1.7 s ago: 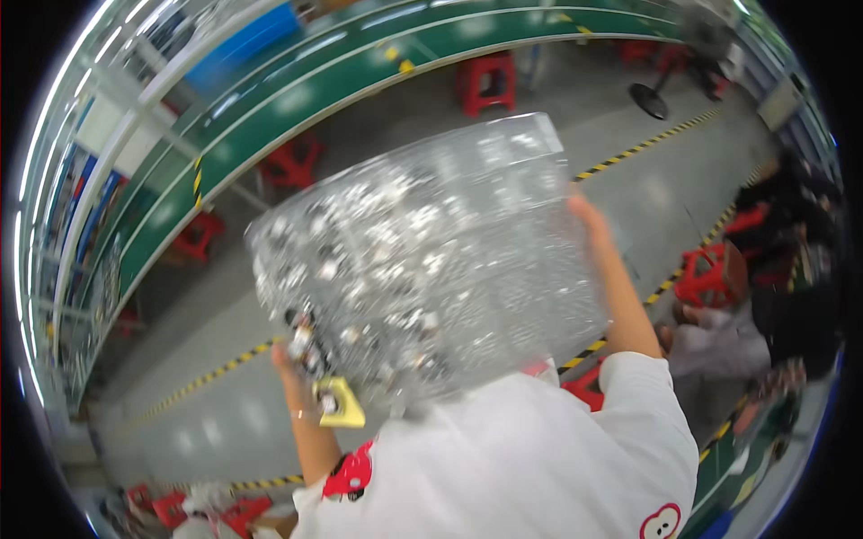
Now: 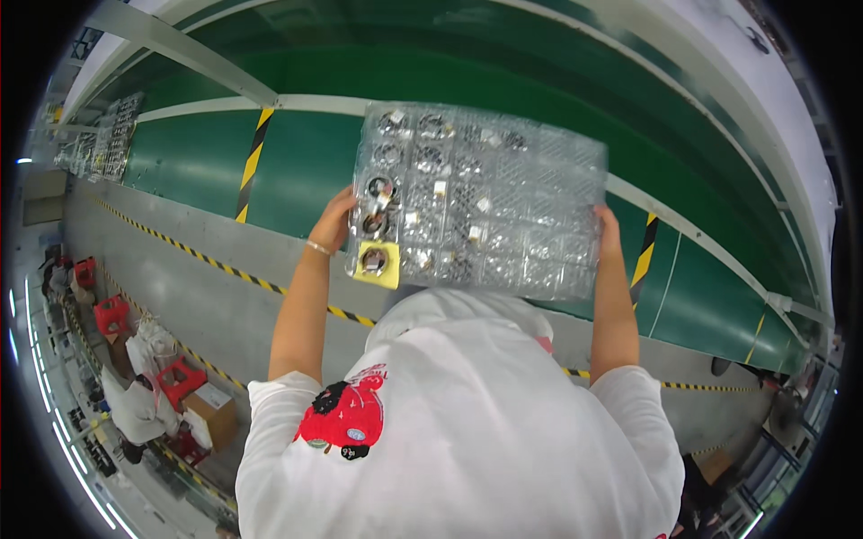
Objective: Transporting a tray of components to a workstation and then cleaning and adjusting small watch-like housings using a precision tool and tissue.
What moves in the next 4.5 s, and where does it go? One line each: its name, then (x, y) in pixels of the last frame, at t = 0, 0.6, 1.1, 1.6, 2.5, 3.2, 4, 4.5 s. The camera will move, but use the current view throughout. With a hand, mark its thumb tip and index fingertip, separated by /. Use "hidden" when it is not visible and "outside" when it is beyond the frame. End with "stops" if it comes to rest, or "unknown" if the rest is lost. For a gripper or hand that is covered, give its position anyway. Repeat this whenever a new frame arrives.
clear plastic component tray with yellow note: (475, 199) (468, 200) (458, 199) (472, 236) hidden hidden hidden hidden
left hand: (355, 199)/(372, 188) (344, 193)/(342, 174) (343, 214)/(371, 221) (340, 282)/(347, 263) (519, 498)/(523, 496) outside outside outside
right hand: (593, 207)/(585, 196) (577, 265)/(598, 269) (457, 279)/(448, 258) (409, 429)/(414, 417) (413, 525)/(409, 521) outside outside outside

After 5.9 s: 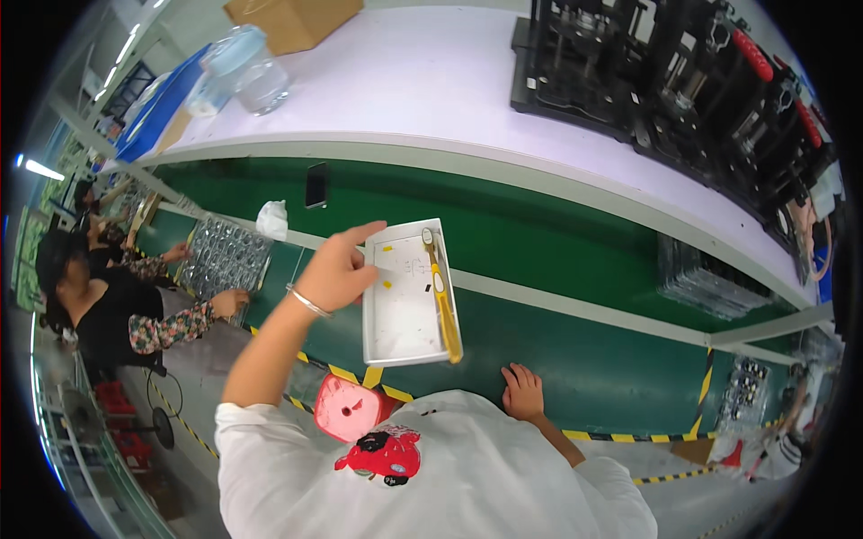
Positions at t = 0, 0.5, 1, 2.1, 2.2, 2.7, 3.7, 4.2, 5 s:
small white box holding a yellow tool: (410, 292) (433, 67) (431, 72) (404, 72) (404, 72) hidden hidden hidden hidden
slim silver utility knife: (421, 343) (421, 343) (421, 343) (421, 343) (421, 343) (421, 343) (421, 343) (400, 343) (410, 341)
left hand: (365, 273)/(383, 225) (339, 86)/(341, 100) (316, 180)/(305, 156) (322, 335)/(301, 325) (323, 336)/(302, 326) (344, 344)/(344, 316) (285, 397)/(286, 391) (301, 369)/(302, 365) (268, 363)/(275, 358)
right hand: (506, 389)/(502, 370) (503, 406)/(500, 389) (485, 415)/(482, 397) (456, 435)/(461, 426) (444, 415)/(444, 392) (440, 387)/(444, 360) (384, 369)/(391, 364) (360, 326)/(370, 318) (365, 340)/(371, 332)

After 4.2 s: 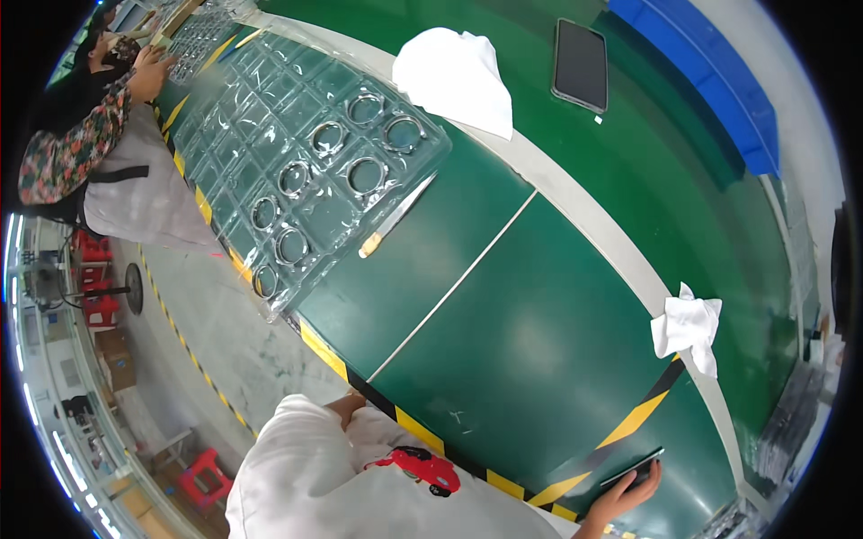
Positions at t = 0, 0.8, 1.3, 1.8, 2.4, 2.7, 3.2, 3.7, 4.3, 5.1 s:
left hand: (388, 398)/(385, 382) (362, 455)/(380, 441) (553, 495)/(557, 486) (592, 488)/(589, 480) (601, 494)/(598, 489) unknown
right hand: (635, 472)/(655, 462) (625, 489)/(641, 481) (660, 436)/(670, 423) (680, 414)/(688, 406) (685, 421)/(683, 423) (679, 423)/(680, 423) (679, 426)/(680, 425) (683, 421)/(685, 418) stops

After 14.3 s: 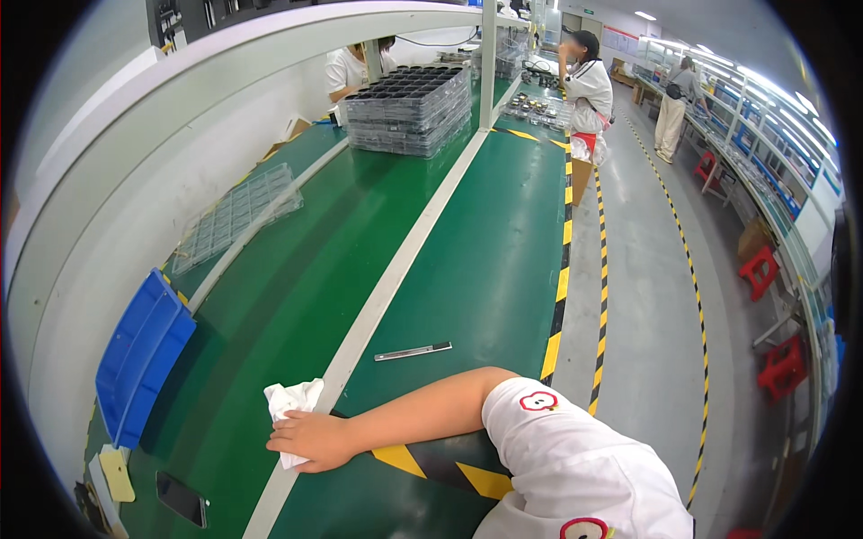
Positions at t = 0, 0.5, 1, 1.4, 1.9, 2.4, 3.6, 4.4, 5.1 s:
crumpled white tissue: (293, 411) (290, 404) (289, 410) (276, 417) (276, 418) (277, 418) (294, 479) (284, 485) (265, 476)
right hand: (302, 471)/(273, 448) (299, 462)/(279, 442) (297, 463)/(278, 445) (287, 466)/(265, 449) (287, 467)/(265, 451) (285, 466)/(269, 447) (296, 508)/(286, 496) (292, 511)/(282, 495) (285, 490)/(266, 481)

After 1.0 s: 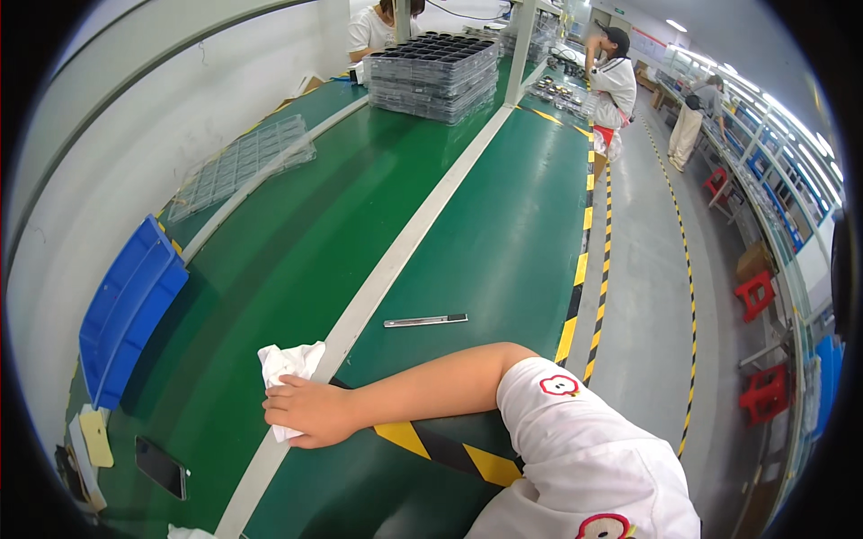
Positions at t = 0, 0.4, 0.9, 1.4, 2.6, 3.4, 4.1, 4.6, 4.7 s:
crumpled white tissue: (289, 377) (272, 385) (271, 386) (274, 386) (293, 462) (280, 468) (258, 457) (250, 458) (249, 458)
right hand: (294, 441)/(273, 418) (280, 443)/(257, 423) (281, 445)/(257, 425) (279, 443)/(261, 420) (292, 494)/(281, 481) (286, 497)/(275, 478) (279, 473)/(256, 461) (276, 474)/(249, 462) (276, 474)/(249, 462)

